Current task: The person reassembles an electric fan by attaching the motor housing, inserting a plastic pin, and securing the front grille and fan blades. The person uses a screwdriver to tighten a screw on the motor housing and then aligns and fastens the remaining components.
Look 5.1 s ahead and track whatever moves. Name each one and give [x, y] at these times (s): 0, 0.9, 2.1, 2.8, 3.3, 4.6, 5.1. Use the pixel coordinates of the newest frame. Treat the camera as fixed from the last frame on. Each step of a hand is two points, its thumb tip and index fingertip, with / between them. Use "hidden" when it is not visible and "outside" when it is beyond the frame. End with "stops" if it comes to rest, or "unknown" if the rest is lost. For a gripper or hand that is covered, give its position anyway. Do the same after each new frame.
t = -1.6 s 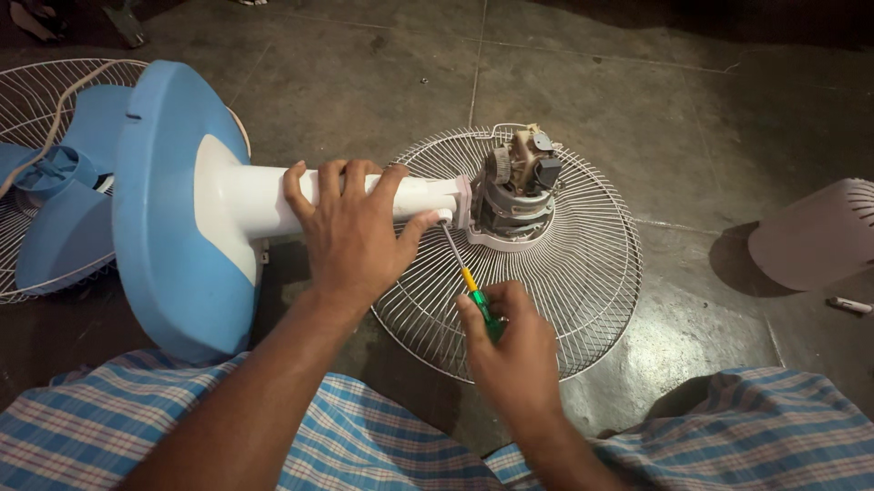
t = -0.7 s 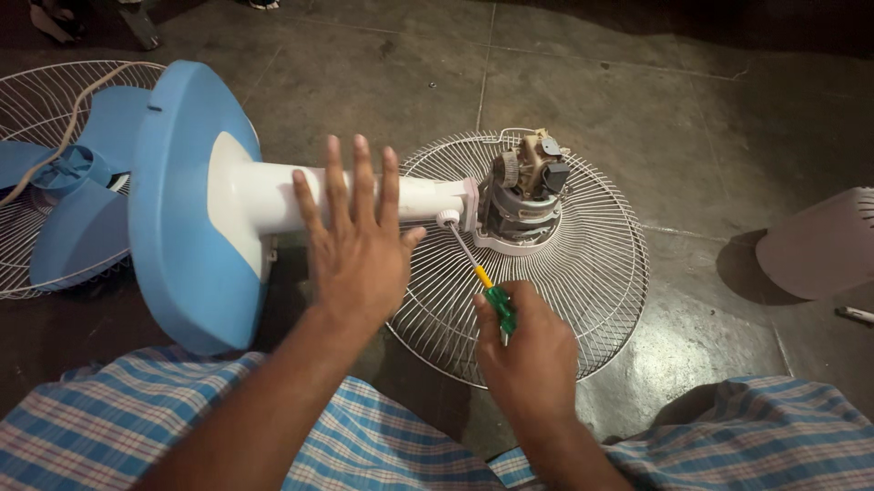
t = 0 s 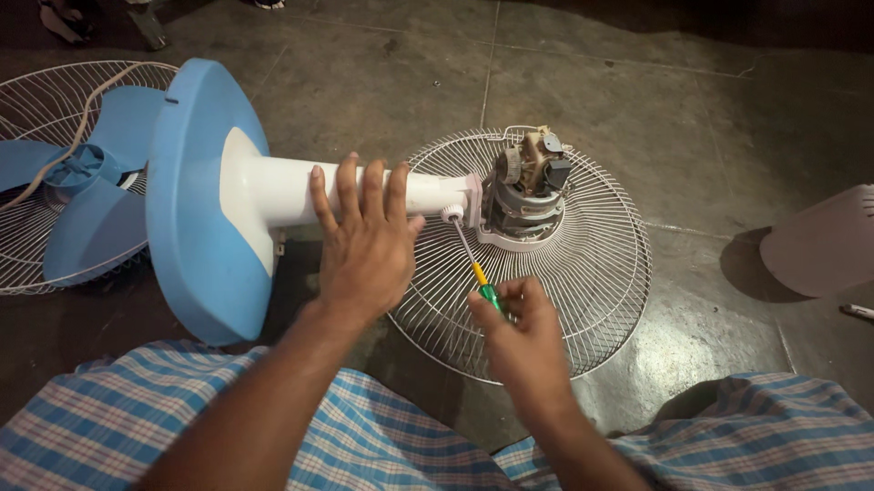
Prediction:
green-handled screwdriver: [485, 285] [484, 285] [487, 285] [486, 285] [482, 289] [529, 287] [582, 250]
left hand: [421, 222]/[396, 166] [436, 223]/[406, 168] [428, 218]/[404, 168] [429, 218]/[404, 169] [441, 224]/[403, 168] [477, 227]/[442, 169] [592, 281]/[572, 249]
right hand: [477, 297]/[492, 303] [473, 301]/[493, 286] [471, 294]/[494, 290] [475, 303]/[501, 307] [488, 297]/[485, 308] [536, 286]/[531, 316] [610, 284]/[570, 266]

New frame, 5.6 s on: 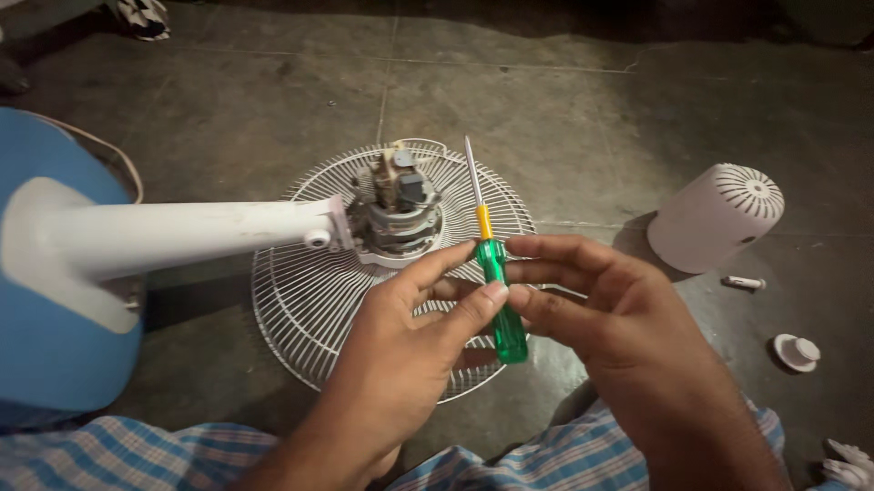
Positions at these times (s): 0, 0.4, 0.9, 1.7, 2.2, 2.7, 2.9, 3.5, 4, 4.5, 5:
green-handled screwdriver: [489, 248] [585, 248] [660, 301] [663, 318] [663, 308] [664, 293] [670, 306] stops
blue and white fan body with rear grille: [291, 222] [291, 222] [291, 222] [291, 222] [291, 222] [291, 222] [291, 222] [291, 222] [298, 225] [261, 212] [248, 211]
left hand: [501, 288]/[493, 248] [615, 291]/[588, 235] [691, 326]/[668, 300] [677, 344]/[670, 315] [682, 342]/[666, 304] [700, 344]/[677, 277] [663, 322]/[636, 251] [214, 272]/[156, 171] [230, 274]/[200, 217] [197, 242]/[183, 191] [212, 255]/[161, 139]
right hand: [516, 300]/[512, 258] [639, 303]/[627, 268] [706, 340]/[681, 310] [678, 340]/[666, 316] [713, 304]/[718, 299] [735, 281]/[763, 283] [765, 265]/[793, 267] [453, 270]/[512, 174] [436, 275]/[462, 222] [392, 289]/[436, 251] [397, 311]/[441, 236]

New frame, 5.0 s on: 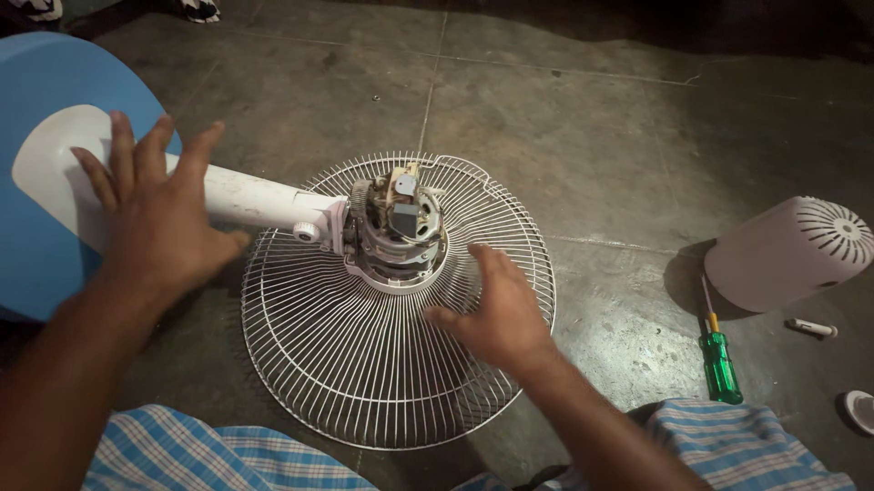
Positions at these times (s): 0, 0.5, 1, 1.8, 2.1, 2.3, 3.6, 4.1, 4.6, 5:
white vented motor housing: [788, 254] [788, 254] [788, 254] [823, 250] [836, 242] [818, 216] [620, 181] [490, 164] [430, 189] [410, 204]
left hand: [248, 244]/[209, 126] [498, 276]/[461, 107] [811, 258]/[686, 191] [806, 264]/[750, 247] [804, 248]/[749, 242] [757, 207]/[713, 214] [527, 197]/[493, 179] [433, 248]/[411, 142] [385, 264]/[372, 163] [385, 286]/[370, 173]
right hand: [425, 319]/[476, 244] [591, 206]/[636, 165] [848, 197]/outside [808, 243]/[853, 249] [832, 245]/outside [858, 242]/[869, 214] [626, 253]/[626, 161] [481, 220]/[522, 111] [409, 252]/[459, 137] [384, 274]/[433, 158]

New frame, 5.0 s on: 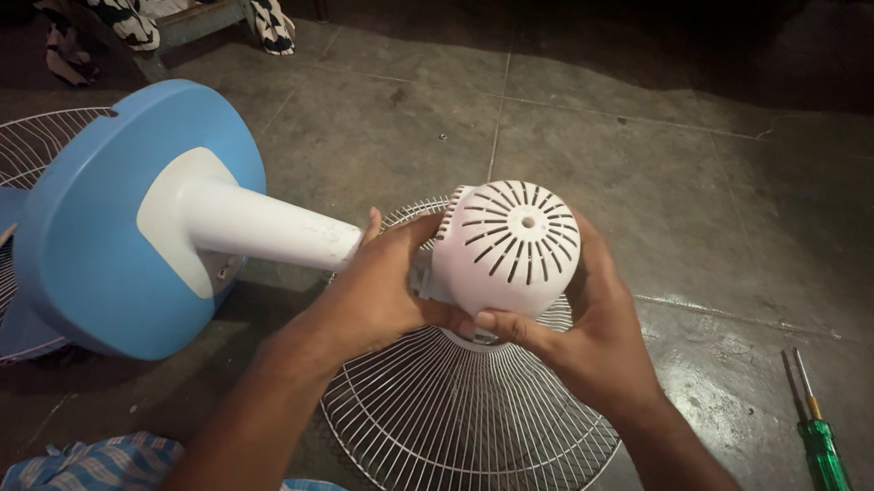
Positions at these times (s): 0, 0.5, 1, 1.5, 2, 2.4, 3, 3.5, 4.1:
left hand: [473, 333]/[462, 216] [478, 333]/[458, 208] [470, 342]/[443, 220] [454, 329]/[453, 208] [434, 314]/[443, 215] [437, 310]/[448, 214] [456, 327]/[450, 209] [455, 326]/[440, 211] [459, 322]/[445, 225]
right hand: [482, 324]/[537, 209] [495, 311]/[540, 215] [510, 322]/[542, 221] [500, 318]/[547, 219] [470, 343]/[527, 245] [469, 339]/[516, 254] [474, 332]/[522, 249] [470, 341]/[520, 249] [471, 345]/[513, 254]

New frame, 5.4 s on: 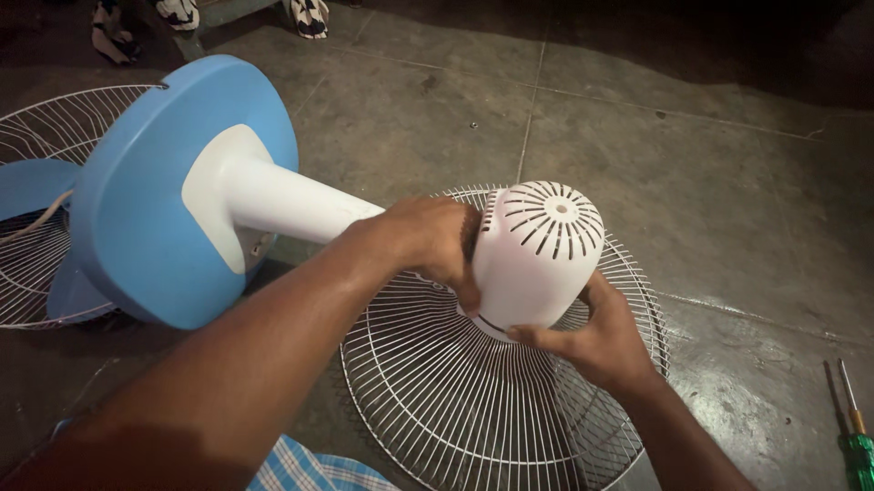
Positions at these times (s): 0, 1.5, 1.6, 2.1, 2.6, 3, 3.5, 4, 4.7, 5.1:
blue and white fan body with rear grille: [369, 221] [369, 221] [369, 221] [369, 221] [369, 221] [369, 221] [369, 221] [369, 221] [399, 244] [404, 226]
white vented motor housing: [537, 256] [525, 253] [529, 254] [524, 263] [528, 265] [523, 268] [526, 256] [520, 256] [520, 256] [512, 248]
left hand: [466, 319]/[471, 268] [455, 313]/[468, 255] [453, 318]/[467, 252] [451, 323]/[463, 264] [451, 330]/[459, 267] [541, 328]/[499, 140] [534, 302]/[520, 175] [503, 334]/[372, 215] [403, 227]/[404, 231] [401, 206]/[407, 214]
right hand: [514, 338]/[539, 276] [496, 335]/[545, 246] [494, 336]/[546, 246] [497, 344]/[546, 246] [506, 323]/[568, 230] [599, 254]/[672, 152] [543, 259]/[554, 202] [546, 351]/[612, 237] [530, 336]/[568, 276] [515, 332]/[567, 276]

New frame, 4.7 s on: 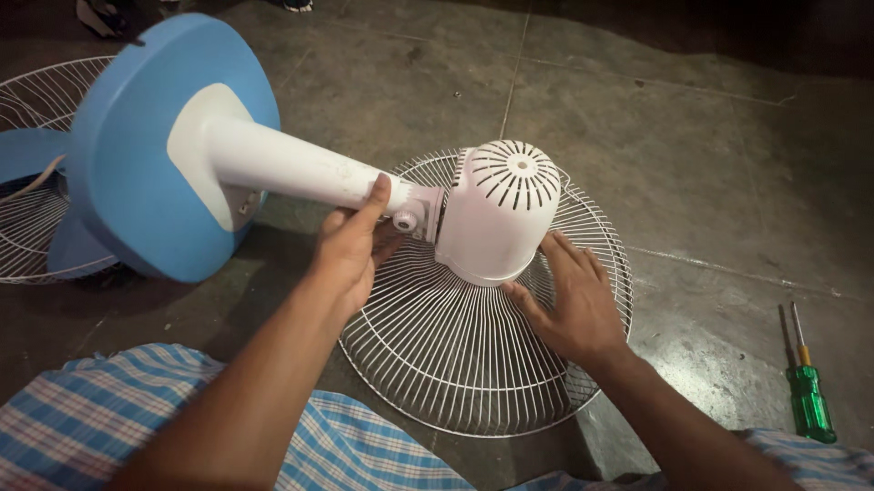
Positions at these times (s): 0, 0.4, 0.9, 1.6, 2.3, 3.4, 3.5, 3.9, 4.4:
blue and white fan body with rear grille: [376, 191] [381, 177] [384, 127] [374, 88] [462, 161] stops
white vented motor housing: [497, 210] [488, 204] [463, 165] [430, 157] [414, 172] stops
left hand: [383, 183]/[387, 190] [382, 165]/[389, 175] [375, 105]/[387, 119] [372, 84]/[383, 98] [787, 338]/[711, 243] outside outside outside outside
right hand: [505, 286]/[541, 231] [491, 283]/[540, 231] [460, 248]/[516, 209] [395, 251]/[481, 214] [844, 303]/outside outside outside outside outside

